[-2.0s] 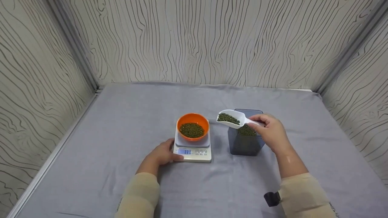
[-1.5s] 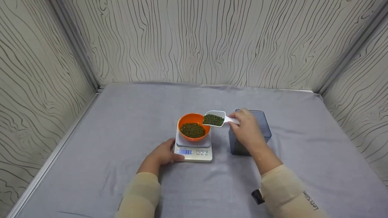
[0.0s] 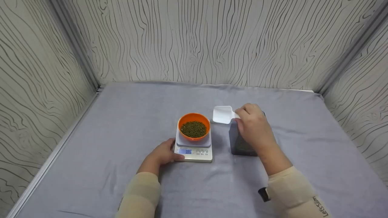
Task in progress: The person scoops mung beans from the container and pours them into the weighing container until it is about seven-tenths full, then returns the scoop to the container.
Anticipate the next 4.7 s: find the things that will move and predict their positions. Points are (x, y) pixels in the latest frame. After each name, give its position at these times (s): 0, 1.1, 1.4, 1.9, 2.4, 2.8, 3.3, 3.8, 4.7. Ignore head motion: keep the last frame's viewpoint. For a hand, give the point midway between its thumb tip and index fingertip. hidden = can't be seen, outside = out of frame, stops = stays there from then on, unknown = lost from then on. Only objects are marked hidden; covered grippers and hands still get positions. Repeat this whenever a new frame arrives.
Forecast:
white plastic scoop: (224, 114) (257, 126) (254, 128) (252, 127) (248, 127) (248, 126) (251, 125) (253, 127) (259, 127)
right hand: (241, 121) (272, 130) (266, 131) (264, 132) (260, 132) (259, 131) (264, 130) (269, 133) (276, 134)

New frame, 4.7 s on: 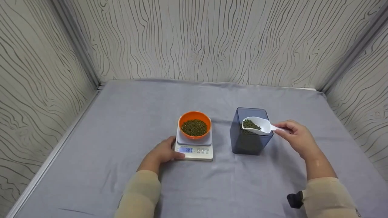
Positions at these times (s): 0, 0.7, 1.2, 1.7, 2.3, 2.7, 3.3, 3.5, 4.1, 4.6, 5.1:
white plastic scoop: (260, 126) (262, 123) (256, 119) (229, 119) (214, 123) (210, 122) (209, 122) (211, 121) (243, 109) (257, 117) (252, 127)
right hand: (277, 133) (278, 135) (273, 129) (247, 126) (230, 129) (227, 129) (226, 128) (228, 127) (261, 117) (274, 124) (266, 133)

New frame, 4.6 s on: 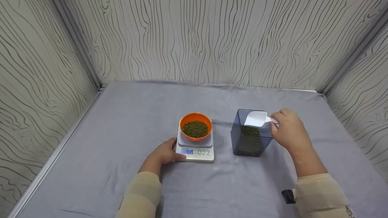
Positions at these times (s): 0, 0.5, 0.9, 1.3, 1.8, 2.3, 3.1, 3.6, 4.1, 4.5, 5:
white plastic scoop: (258, 119) (252, 129) (249, 132) (248, 131) (250, 130) (254, 128) (259, 127) (262, 125) (261, 124) (252, 116) (222, 118)
right hand: (275, 125) (267, 134) (262, 136) (260, 136) (262, 135) (269, 134) (275, 134) (280, 135) (278, 135) (269, 127) (239, 127)

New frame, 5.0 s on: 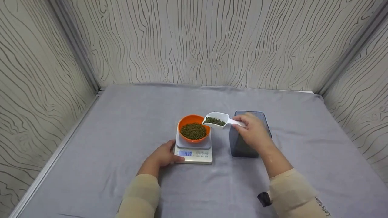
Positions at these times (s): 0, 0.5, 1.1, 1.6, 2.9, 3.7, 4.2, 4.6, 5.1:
white plastic scoop: (219, 120) (209, 118) (204, 119) (215, 118) (258, 128) (251, 136) (248, 132) (250, 131) (254, 129)
right hand: (237, 128) (223, 126) (221, 127) (233, 125) (272, 132) (264, 139) (261, 138) (265, 136) (270, 135)

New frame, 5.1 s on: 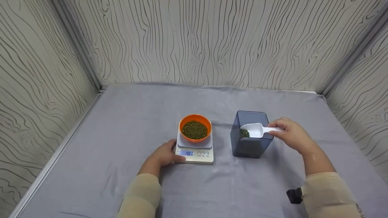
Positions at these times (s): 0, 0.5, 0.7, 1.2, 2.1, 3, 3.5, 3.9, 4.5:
white plastic scoop: (256, 130) (258, 129) (259, 129) (262, 128) (232, 121) (217, 122) (213, 121) (210, 126) (209, 126)
right hand: (272, 136) (274, 136) (276, 136) (281, 137) (251, 128) (231, 128) (226, 127) (224, 131) (224, 131)

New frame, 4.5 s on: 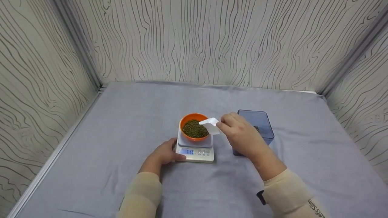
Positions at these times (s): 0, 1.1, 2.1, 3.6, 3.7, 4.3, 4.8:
white plastic scoop: (210, 125) (257, 111) (253, 132) (253, 128) (254, 128) (259, 129) (262, 128)
right hand: (225, 130) (273, 117) (264, 136) (268, 133) (269, 133) (275, 135) (280, 136)

